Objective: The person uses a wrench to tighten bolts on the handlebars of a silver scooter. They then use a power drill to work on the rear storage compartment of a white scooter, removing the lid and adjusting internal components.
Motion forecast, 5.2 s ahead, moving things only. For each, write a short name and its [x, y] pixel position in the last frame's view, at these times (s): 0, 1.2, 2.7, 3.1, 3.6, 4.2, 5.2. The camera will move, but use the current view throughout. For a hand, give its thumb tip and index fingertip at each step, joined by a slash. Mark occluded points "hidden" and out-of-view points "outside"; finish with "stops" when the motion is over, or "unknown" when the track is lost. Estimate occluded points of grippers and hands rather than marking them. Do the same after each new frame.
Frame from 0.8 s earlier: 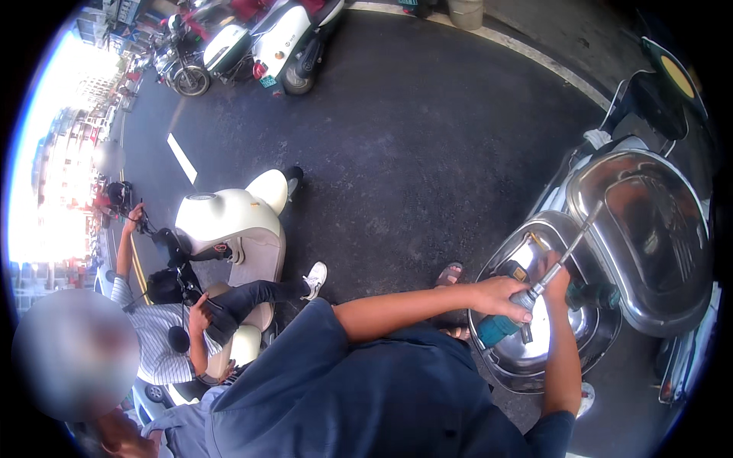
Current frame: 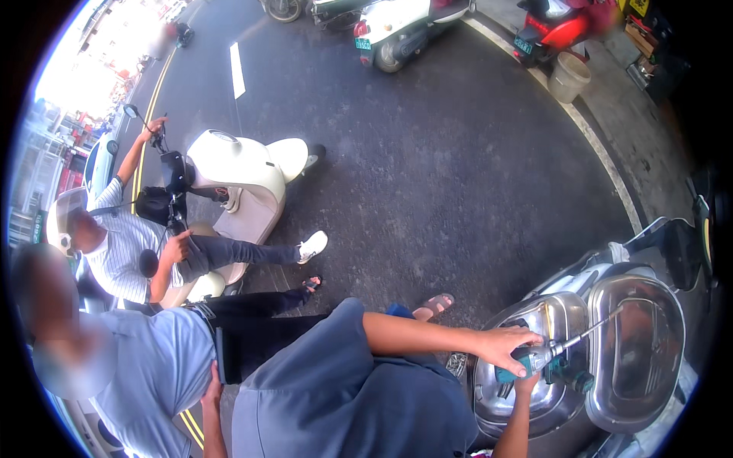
teal power drill with long bit: [526, 362] [526, 339] [526, 339] [526, 339] [526, 339] hidden hidden
perforated metal bracket strip: hidden [535, 409] [501, 413] [502, 440] [497, 444] [494, 389] [497, 361]
left hand: [518, 378]/[541, 338] [433, 341]/[437, 334] [484, 334]/[488, 331] [513, 326]/[519, 321] [515, 313]/[530, 306] [515, 325]/[532, 315] [522, 319]/[530, 316]
right hand: [519, 363]/[527, 353] [529, 410]/[531, 404] [500, 424]/[507, 420] [500, 436]/[514, 432] outside/[506, 453] [505, 395]/[508, 385] [502, 368]/[499, 354]

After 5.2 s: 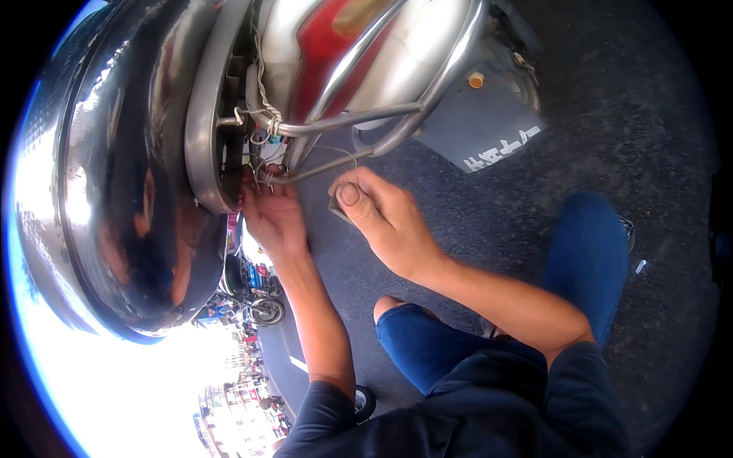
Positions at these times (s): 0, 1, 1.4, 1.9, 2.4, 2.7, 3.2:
perforated metal bracket strip: [340, 208] [360, 217] [376, 213] [316, 172] [279, 176] [276, 182] [266, 168]
left hand: [242, 188]/[247, 169] [235, 178]/[242, 159] [237, 179]/[243, 159] [248, 183]/[253, 160] [252, 192]/[258, 160] [251, 199]/[256, 164] [247, 185]/[261, 149]
right hand: [343, 187]/[341, 199] [339, 224]/[350, 209] [345, 212]/[364, 205] [345, 178]/[339, 160] [280, 191]/[284, 153] [272, 190]/[279, 159] [246, 177]/[260, 162]

